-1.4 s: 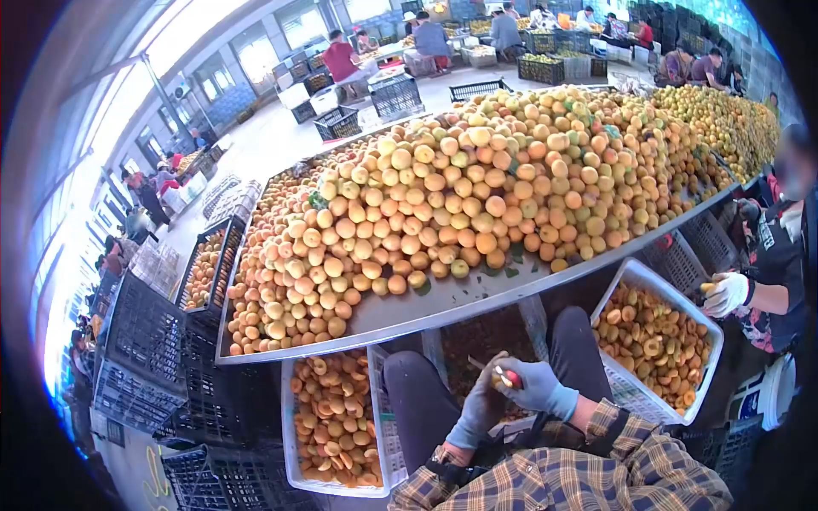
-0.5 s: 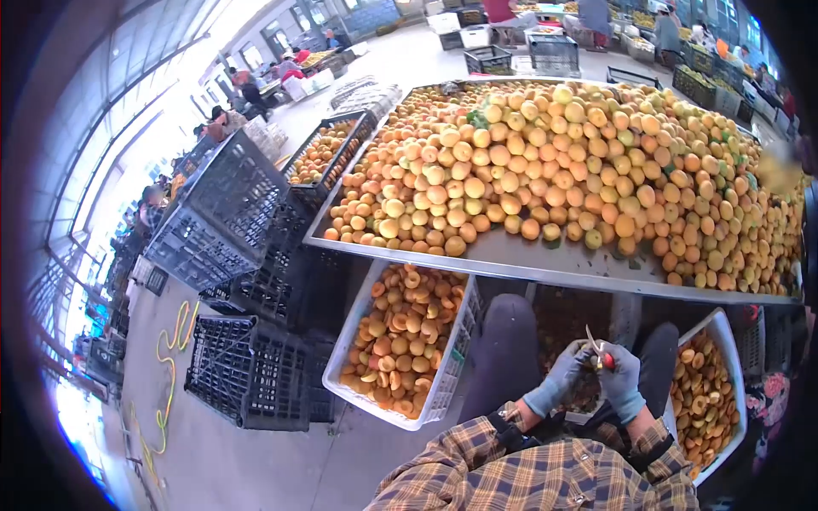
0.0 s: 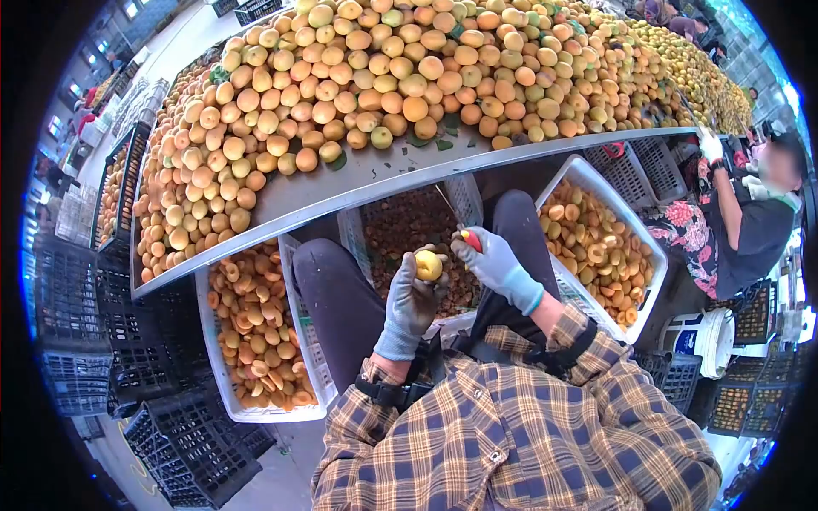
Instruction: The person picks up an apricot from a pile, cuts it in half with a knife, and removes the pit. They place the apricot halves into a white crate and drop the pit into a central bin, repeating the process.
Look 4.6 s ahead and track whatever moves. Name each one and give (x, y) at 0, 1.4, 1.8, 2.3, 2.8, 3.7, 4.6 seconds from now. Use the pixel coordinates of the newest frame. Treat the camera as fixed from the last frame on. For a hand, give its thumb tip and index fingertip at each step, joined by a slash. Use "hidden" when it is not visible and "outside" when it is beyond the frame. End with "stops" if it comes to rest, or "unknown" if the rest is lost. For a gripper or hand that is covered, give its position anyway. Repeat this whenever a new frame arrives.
red-handled curved knife: (463, 231) (419, 248) (426, 262) (502, 216) (493, 211) (475, 211) (454, 228)
yellow apricot: (428, 266) (404, 270) (419, 279) (449, 287) (442, 294) (436, 298) (415, 238)
left hand: (406, 256)/(431, 249) (387, 263)/(410, 268) (398, 256)/(427, 243) (426, 260)/(462, 270) (425, 264)/(452, 275) (425, 265)/(449, 277) (425, 241)/(422, 224)
right hand: (456, 244)/(461, 237) (411, 249)/(409, 252) (437, 284)/(431, 262) (471, 217)/(462, 231) (465, 209)/(465, 234) (458, 215)/(456, 239) (434, 247)/(431, 242)

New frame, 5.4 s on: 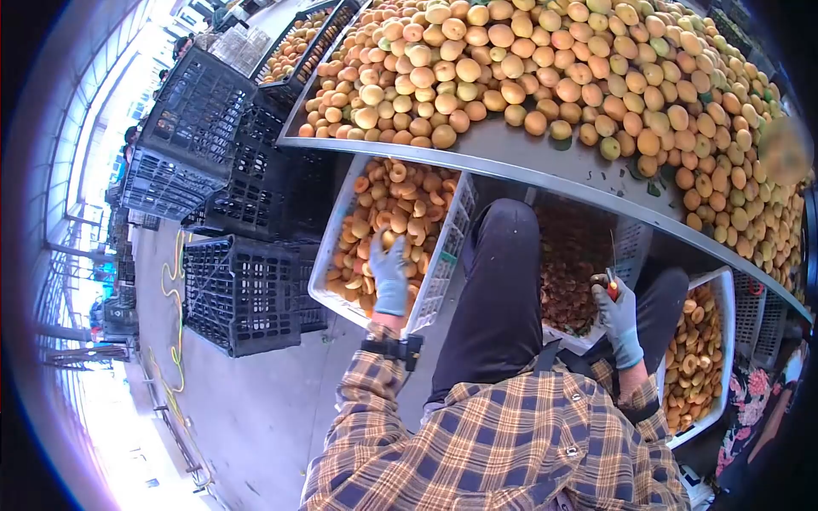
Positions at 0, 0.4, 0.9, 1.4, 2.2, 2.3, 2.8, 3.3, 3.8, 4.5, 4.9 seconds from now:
red-handled curved knife: (611, 277) (603, 278) (603, 287) (637, 270) (619, 314) (619, 314) (615, 304) (605, 304) (607, 303) (592, 296) (598, 316)
orange apricot: (536, 123) (536, 123) (536, 123) (591, 204) (608, 281) (607, 282) (608, 273) (604, 277) (607, 281) (586, 277) (578, 269)
left hand: (401, 238)/(385, 225) (349, 240)/(349, 240) (531, 125)/(524, 107) (590, 185)/(606, 192) (603, 256)/(622, 270) (603, 257)/(622, 272) (603, 255)/(623, 268) (601, 259)/(617, 274) (605, 266)/(618, 281) (577, 256)/(598, 281) (568, 253)/(596, 275)
right hand: (595, 285)/(596, 279) (589, 289)/(595, 282) (600, 295)/(602, 294) (642, 286)/(621, 292) (621, 323)/(607, 335) (621, 324)/(606, 335) (616, 316)/(606, 321) (603, 312)/(595, 313) (606, 310)/(596, 317) (591, 304)/(586, 307) (595, 333)/(606, 330)

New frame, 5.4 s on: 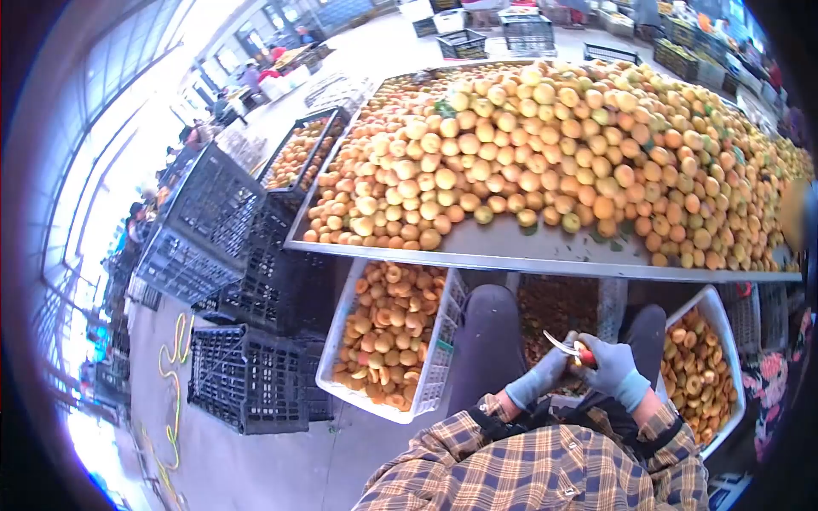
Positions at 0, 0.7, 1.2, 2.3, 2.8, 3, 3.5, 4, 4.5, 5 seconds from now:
red-handled curved knife: (574, 351) (599, 317) (645, 313) (636, 318) (574, 337) (567, 344) (572, 336) (572, 343) (546, 353) (583, 331)
orange apricot: (571, 354) (567, 333) (576, 357) (574, 373) (563, 352) (556, 356) (553, 350) (559, 357) (536, 359) (401, 355)
left hand: (571, 328)/(591, 347) (543, 319)/(570, 328) (569, 326)/(598, 341) (580, 338)/(593, 364) (557, 325)/(578, 336) (555, 327)/(569, 344) (548, 322)/(562, 331) (547, 323)/(572, 336) (527, 325)/(552, 338) (396, 339)/(397, 339)
right hand: (573, 369)/(584, 336) (593, 326)/(576, 323) (621, 324)/(615, 318) (622, 312)/(610, 328) (572, 353)/(578, 329) (565, 354)/(569, 340) (563, 355)/(567, 335) (560, 355)/(567, 343) (540, 354)/(545, 345) (572, 335)/(577, 338)

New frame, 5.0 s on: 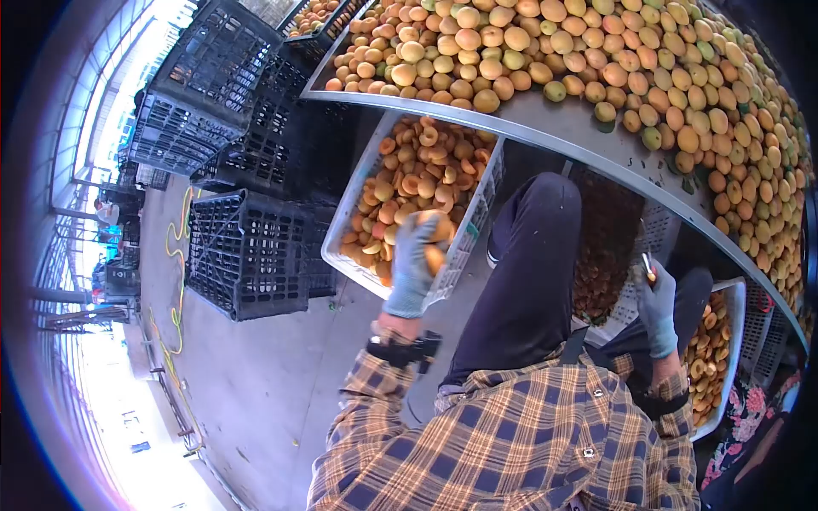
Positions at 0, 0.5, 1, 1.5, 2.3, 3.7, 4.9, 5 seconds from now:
red-handled curved knife: (648, 268) (642, 280) (632, 270) (659, 290) (654, 286) (648, 268) (662, 310) (664, 309)
greenish-yellow apricot: (555, 91) (555, 91) (555, 91) (555, 91) (644, 159) (683, 189) stops
orange apricot: hidden hidden hidden hidden hidden (548, 101) (668, 274) (666, 273)
left hand: (432, 216)/(431, 216) (346, 213)/(361, 216) (437, 143)/(443, 140) (560, 101)/(552, 80) (636, 138)/(632, 108) (541, 83)/(554, 89) (662, 255)/(678, 266) (660, 253)/(677, 265)
right hand: (636, 268)/(638, 273) (629, 282)/(632, 291) (623, 283)/(630, 278) (649, 297)/(652, 288) (645, 291)/(638, 290) (639, 282)/(633, 277) (660, 316)/(654, 315) (661, 315)/(656, 317)

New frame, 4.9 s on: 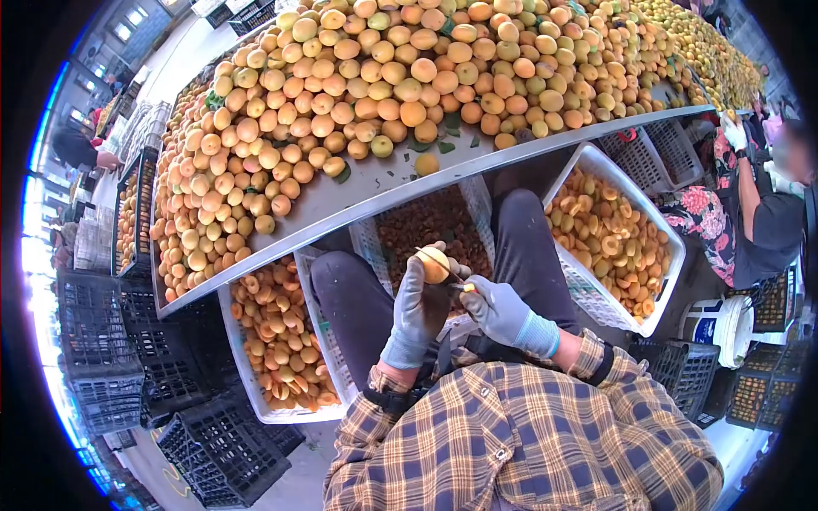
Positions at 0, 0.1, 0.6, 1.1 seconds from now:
orange apricot: (433, 264) (432, 265) (441, 269) (450, 256)
left hand: (409, 261)/(444, 245) (406, 261)/(442, 246) (426, 268)/(448, 253) (431, 256)/(457, 245)

